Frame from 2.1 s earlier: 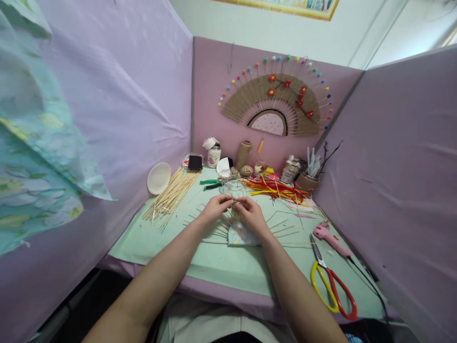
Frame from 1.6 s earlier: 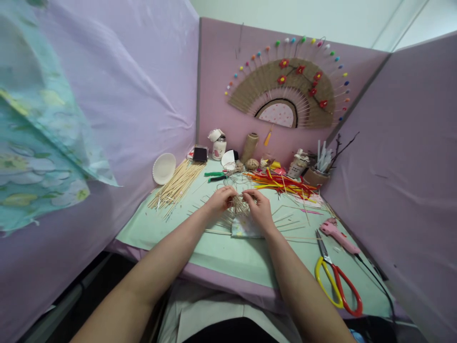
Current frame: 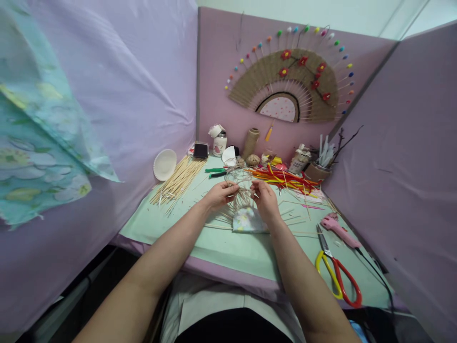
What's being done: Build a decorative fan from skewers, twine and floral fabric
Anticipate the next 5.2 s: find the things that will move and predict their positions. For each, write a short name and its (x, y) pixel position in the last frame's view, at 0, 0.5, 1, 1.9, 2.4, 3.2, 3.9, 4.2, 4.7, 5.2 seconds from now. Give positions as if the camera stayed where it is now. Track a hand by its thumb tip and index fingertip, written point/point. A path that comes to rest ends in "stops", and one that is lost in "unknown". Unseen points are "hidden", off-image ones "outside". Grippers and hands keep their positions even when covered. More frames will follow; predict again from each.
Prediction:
left hand: (241, 186)/(236, 187) (240, 183)/(235, 185) (243, 190)/(238, 188) (244, 192)/(239, 193) (242, 191)/(239, 191) (243, 187)/(239, 193) (236, 178)/(230, 185) (244, 191)/(225, 190) (241, 190)/(227, 190) (247, 198)/(233, 196)
right hand: (260, 180)/(253, 183) (252, 185)/(251, 187) (257, 181)/(255, 190) (254, 184)/(254, 191) (254, 185)/(253, 189) (254, 186)/(252, 187) (252, 185)/(252, 188) (253, 184)/(252, 187) (260, 184)/(263, 181) (255, 181)/(258, 201)

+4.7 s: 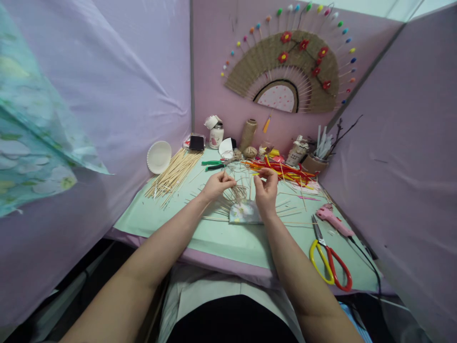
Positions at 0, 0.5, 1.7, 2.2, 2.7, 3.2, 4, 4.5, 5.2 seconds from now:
left hand: (238, 182)/(223, 182) (244, 190)/(230, 188) (243, 185)/(236, 182) (240, 183)/(233, 180) (242, 182)/(234, 179) (239, 182)/(233, 178) (235, 182)/(232, 180) (240, 181)/(233, 178) (242, 183)/(235, 179)
right hand: (257, 176)/(260, 173) (252, 173)/(255, 193) (245, 179)/(244, 189) (242, 182)/(242, 187) (242, 182)/(243, 186) (236, 187)/(244, 184) (244, 180)/(244, 184) (238, 180)/(239, 193) (245, 180)/(244, 185)

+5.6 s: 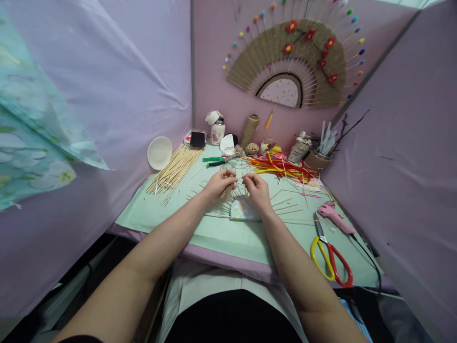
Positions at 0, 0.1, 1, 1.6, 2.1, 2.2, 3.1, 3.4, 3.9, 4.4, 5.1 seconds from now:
left hand: (241, 178)/(234, 174) (239, 178)/(234, 174) (241, 177)/(237, 175) (241, 181)/(236, 178) (240, 176)/(232, 173) (238, 172)/(232, 173) (233, 167)/(231, 165) (234, 168)/(232, 165) (234, 169)/(230, 166) (241, 178)/(236, 174) (238, 174)/(233, 174)
right hand: (245, 176)/(243, 179) (248, 173)/(243, 180) (253, 171)/(252, 181) (250, 172)/(250, 180) (251, 171)/(250, 187) (251, 171)/(250, 186) (241, 179)/(242, 189) (253, 171)/(253, 175) (237, 183)/(237, 183) (244, 179)/(243, 181) (238, 184)/(241, 180)

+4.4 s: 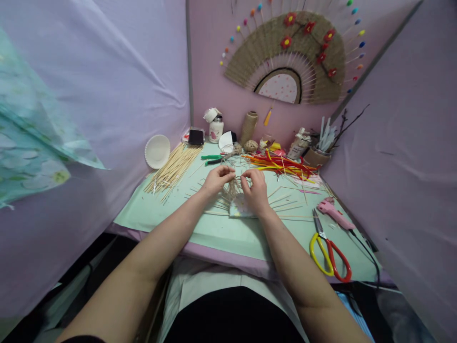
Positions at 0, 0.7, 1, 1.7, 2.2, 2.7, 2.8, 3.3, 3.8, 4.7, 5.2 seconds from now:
left hand: (240, 175)/(234, 172) (236, 171)/(232, 171) (239, 176)/(236, 176) (241, 176)/(235, 177) (240, 174)/(237, 177) (240, 175)/(235, 177) (240, 176)/(234, 178) (236, 176)/(233, 177) (235, 177)/(233, 178) (239, 178)/(236, 181) (240, 178)/(236, 181)
right hand: (242, 177)/(242, 179) (237, 182)/(239, 178) (256, 165)/(250, 182) (246, 171)/(245, 183) (243, 175)/(241, 177) (240, 177)/(241, 177) (240, 178)/(240, 178) (236, 181)/(238, 182) (239, 181)/(242, 180) (244, 174)/(241, 181) (241, 176)/(240, 181)

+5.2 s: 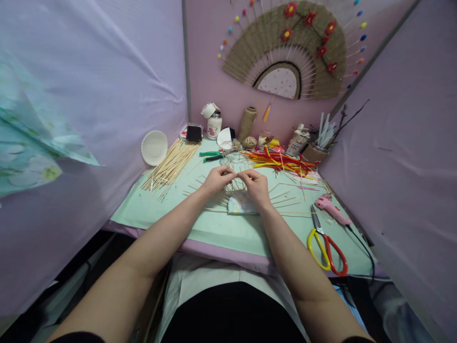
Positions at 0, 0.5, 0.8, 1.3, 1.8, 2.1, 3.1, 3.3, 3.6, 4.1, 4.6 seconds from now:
right hand: (239, 173)/(238, 178) (256, 159)/(254, 175) (239, 168)/(240, 181) (244, 167)/(244, 178) (243, 171)/(243, 174) (241, 173)/(243, 172) (240, 176)/(245, 169) (247, 174)/(249, 168) (244, 172)/(242, 173) (239, 174)/(240, 178) (239, 175)/(238, 176)

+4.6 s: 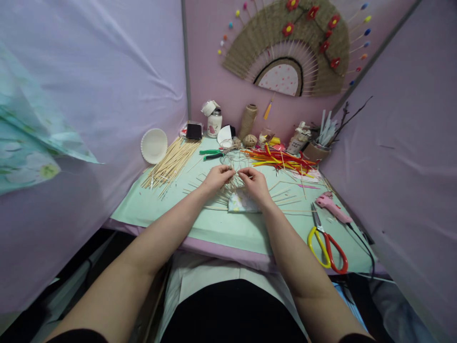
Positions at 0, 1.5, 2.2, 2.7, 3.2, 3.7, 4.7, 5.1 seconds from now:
bundle of jute twine strands: (233, 178) (232, 178) (228, 176) (225, 175) (234, 173) (242, 172) (241, 171) (246, 168)
left hand: (237, 172)/(234, 176) (238, 169)/(234, 170) (232, 162)/(239, 164) (223, 157)/(235, 160) (241, 176)/(239, 171) (240, 179)/(242, 179) (239, 180)/(244, 173) (229, 165)/(231, 165)
right hand: (239, 173)/(238, 174) (239, 175)/(240, 177) (249, 164)/(249, 168) (229, 180)/(232, 182) (237, 170)/(240, 168) (255, 160)/(256, 166) (250, 164)/(251, 169) (258, 159)/(258, 164)

